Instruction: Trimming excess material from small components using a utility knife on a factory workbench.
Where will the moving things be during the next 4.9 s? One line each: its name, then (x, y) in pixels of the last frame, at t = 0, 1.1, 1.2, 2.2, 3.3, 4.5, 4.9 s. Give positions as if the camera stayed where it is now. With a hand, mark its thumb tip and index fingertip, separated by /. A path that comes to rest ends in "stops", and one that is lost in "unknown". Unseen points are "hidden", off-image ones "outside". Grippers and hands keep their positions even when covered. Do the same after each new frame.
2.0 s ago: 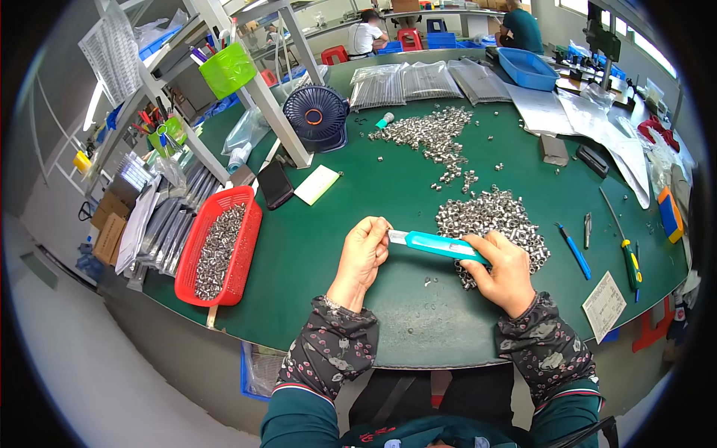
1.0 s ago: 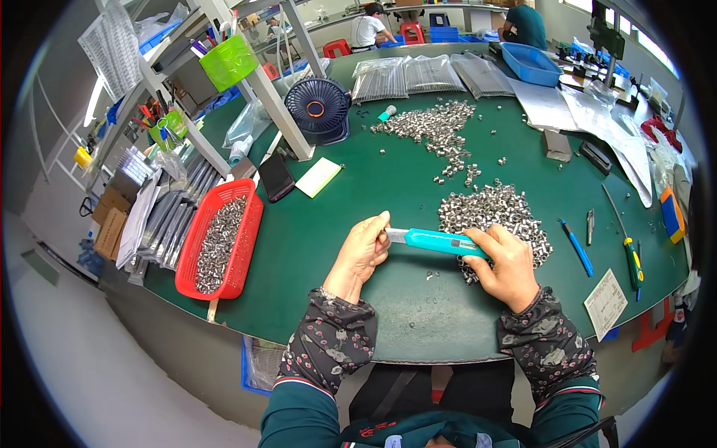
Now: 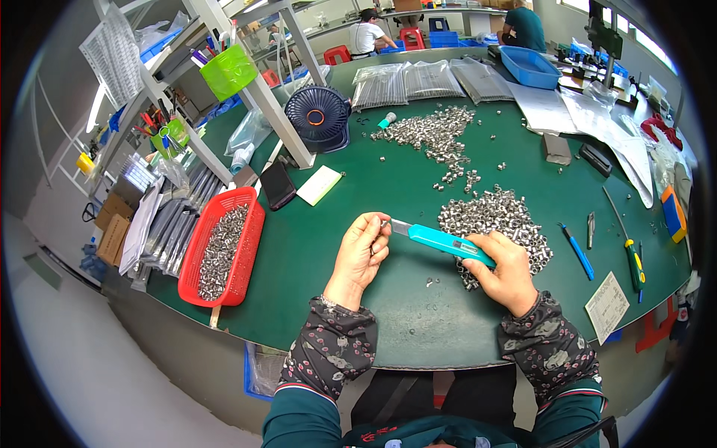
teal utility knife: (445, 242) (443, 249) (443, 249) (446, 243) (446, 241) (443, 249) (466, 213)
left hand: (374, 218)/(384, 218) (375, 214)/(384, 233) (376, 214)/(385, 233) (380, 220)/(388, 218) (376, 216)/(382, 220) (377, 217)/(388, 232) (380, 218)/(387, 233)
right hand: (468, 263)/(471, 242) (467, 269)/(469, 247) (466, 269)/(469, 248) (468, 263)/(469, 243) (469, 263)/(471, 241) (467, 267)/(469, 246) (486, 242)/(492, 220)

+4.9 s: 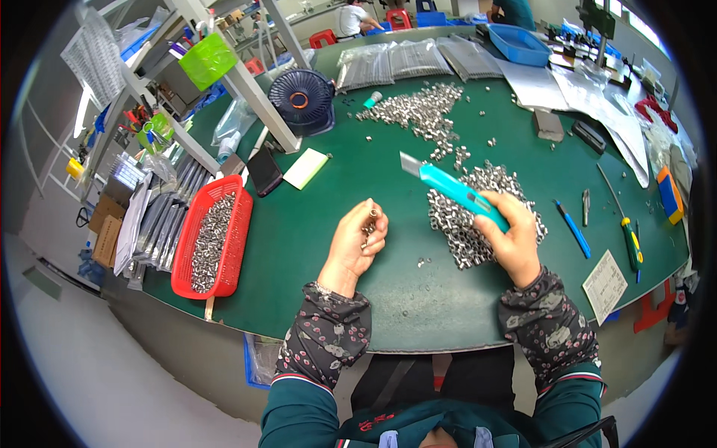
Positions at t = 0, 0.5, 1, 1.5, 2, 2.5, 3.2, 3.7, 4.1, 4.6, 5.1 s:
teal utility knife: (456, 192) (452, 196) (444, 208) (434, 227) (433, 227) (433, 227) (438, 218) (437, 222) (436, 224) (434, 230) (437, 217)
handful of small metal components: (370, 222) (420, 229) (388, 217) (377, 211) (376, 215) (374, 216) (372, 208) (372, 210) (370, 210) (374, 213) (366, 219)
left hand: (367, 200)/(375, 216) (429, 232)/(425, 227) (379, 210)/(382, 210) (367, 202)/(376, 201) (366, 201)/(375, 211) (366, 198)/(374, 217) (366, 200)/(374, 199) (362, 202)/(374, 204) (359, 197)/(370, 211) (364, 198)/(375, 213) (361, 199)/(374, 202)
right hand: (477, 221)/(483, 198) (471, 223)/(477, 200) (466, 232)/(471, 209) (456, 247)/(458, 225) (458, 246)/(459, 225) (459, 245)/(460, 224) (462, 240)/(465, 218) unknown

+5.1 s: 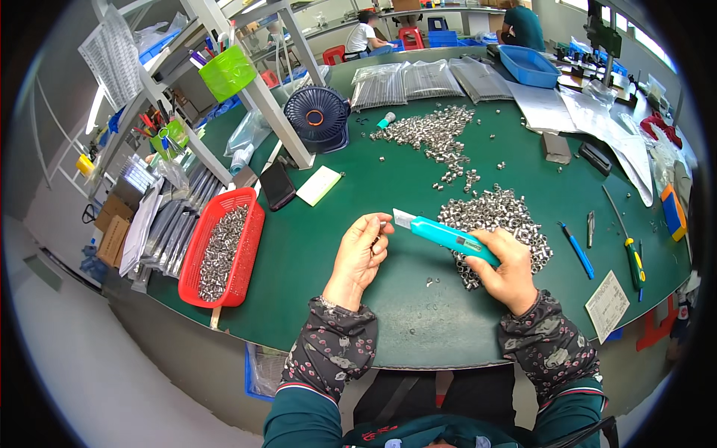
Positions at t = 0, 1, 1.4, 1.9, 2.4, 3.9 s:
teal utility knife: (447, 236) (476, 204) (468, 210) (461, 220) (446, 243) (445, 245)
handful of small metal components: (378, 236) (374, 245) (428, 243) (406, 234) (389, 225) (388, 230)
left hand: (373, 216)/(386, 220) (370, 217)/(379, 226) (438, 247)/(435, 240) (402, 232)/(403, 229) (380, 218)/(388, 217) (380, 215)/(391, 229)
right hand: (471, 259)/(475, 236) (492, 236)/(499, 214) (483, 241)/(490, 220) (480, 247)/(486, 225) (466, 264)/(469, 243) (468, 263)/(472, 243)

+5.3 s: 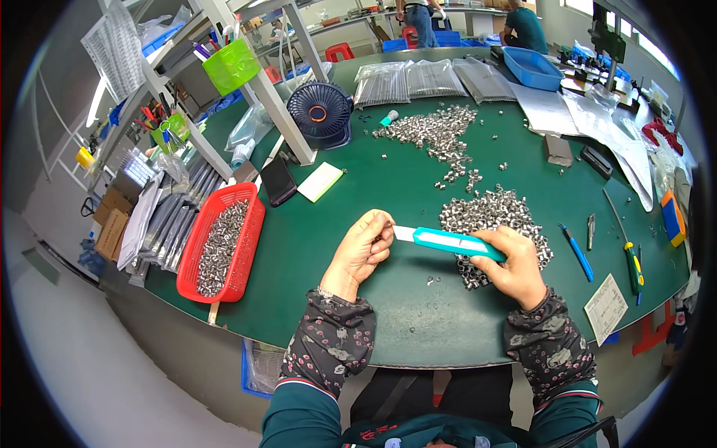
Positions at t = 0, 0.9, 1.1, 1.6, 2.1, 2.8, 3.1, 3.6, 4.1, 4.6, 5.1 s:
teal utility knife: (450, 242) (446, 242) (446, 241) (450, 246) (450, 234) (450, 232) (453, 231) (447, 240) (473, 205) (468, 207) (454, 230)
handful of small metal components: (391, 227) (390, 227) (390, 227) (381, 217) (384, 218) (385, 227) (385, 221) (390, 221) (400, 229) (423, 232) (386, 224)
left hand: (380, 214)/(388, 226) (383, 218)/(392, 221) (382, 219)/(392, 222) (372, 212)/(383, 212) (374, 211)/(387, 212) (377, 214)/(390, 222) (377, 211)/(391, 212) (383, 216)/(390, 214) (403, 221)/(405, 225) (429, 233)/(426, 232) (379, 220)/(384, 215)
right hand: (475, 262)/(478, 239) (469, 262)/(472, 241) (471, 260)/(474, 238) (477, 261)/(475, 236) (470, 259)/(475, 236) (473, 256)/(479, 236) (473, 257)/(479, 235) (469, 264)/(471, 244) (489, 236)/(491, 221) (483, 238)/(486, 220) (472, 254)/(475, 238)

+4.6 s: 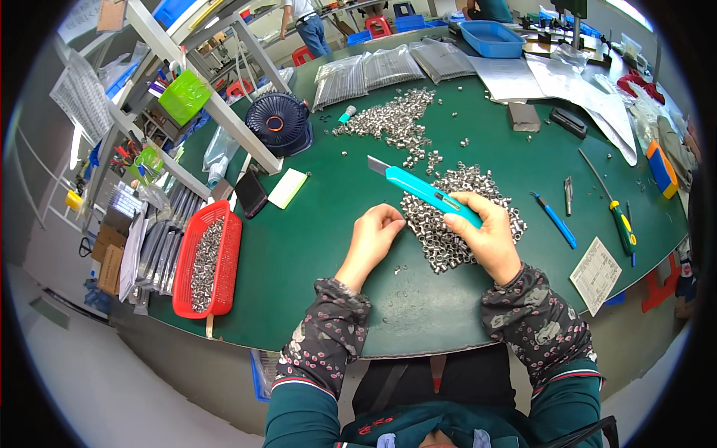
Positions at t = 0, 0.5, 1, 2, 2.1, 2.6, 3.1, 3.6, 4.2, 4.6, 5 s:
teal utility knife: (426, 192) (417, 217) (409, 233) (410, 235) (410, 235) (409, 239) (406, 238) (410, 233) (408, 231) (415, 218) (411, 228)
handful of small metal components: (392, 223) (351, 221) (351, 220) (354, 230) (354, 230) (353, 238) (358, 246) (350, 223) (351, 226) (346, 222) (348, 219)
left hand: (398, 223)/(395, 222) (343, 217)/(348, 212) (340, 216)/(350, 214) (344, 215)/(355, 228) (344, 215)/(355, 228) (349, 220)/(351, 241) (362, 232)/(358, 248) (338, 218)/(349, 218) (344, 222)/(352, 221) (338, 217)/(349, 214) (339, 217)/(351, 212)
right hand: (445, 221)/(448, 202) (438, 239)/(441, 222) (433, 252)/(434, 233) (436, 251)/(437, 229) (437, 251)/(437, 229) (438, 252)/(438, 230) (447, 245)/(439, 221) (436, 252)/(437, 230) (437, 246)/(439, 224) (443, 242)/(445, 220) (434, 246)/(438, 227)

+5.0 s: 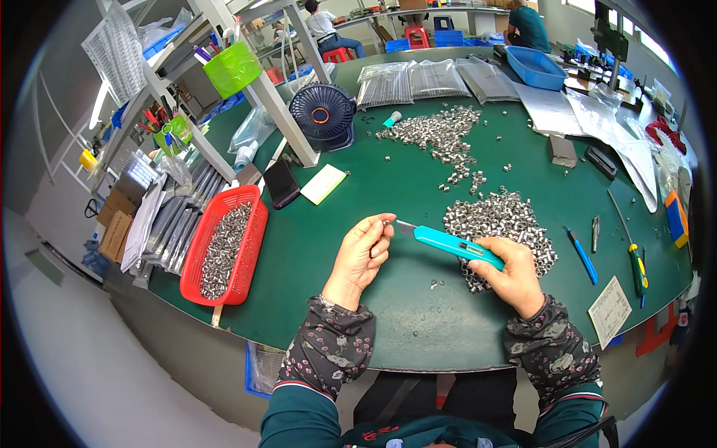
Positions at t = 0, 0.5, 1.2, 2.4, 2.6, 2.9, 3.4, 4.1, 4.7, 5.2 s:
teal utility knife: (450, 243) (445, 250) (450, 243) (455, 237) (453, 238) (452, 240) (447, 248) (447, 249) (496, 192) (554, 244)
handful of small metal components: (387, 225) (389, 226) (386, 224) (386, 225) (386, 224) (387, 224) (389, 226) (390, 228) (249, 225) hidden
left hand: (378, 222)/(390, 218) (382, 223)/(392, 218) (379, 220)/(389, 218) (379, 221)/(390, 217) (380, 222)/(388, 217) (385, 224)/(387, 217) (385, 224)/(387, 219) (386, 228)/(392, 221) (238, 201)/(249, 202) (206, 214)/(211, 227)
right hand: (471, 265)/(476, 246) (465, 271)/(467, 258) (470, 266)/(474, 248) (475, 260)/(482, 244) (473, 262)/(479, 245) (471, 263)/(478, 246) (469, 271)/(472, 252) (470, 270)/(475, 252) (510, 228)/(517, 211) (569, 286)/(572, 269)

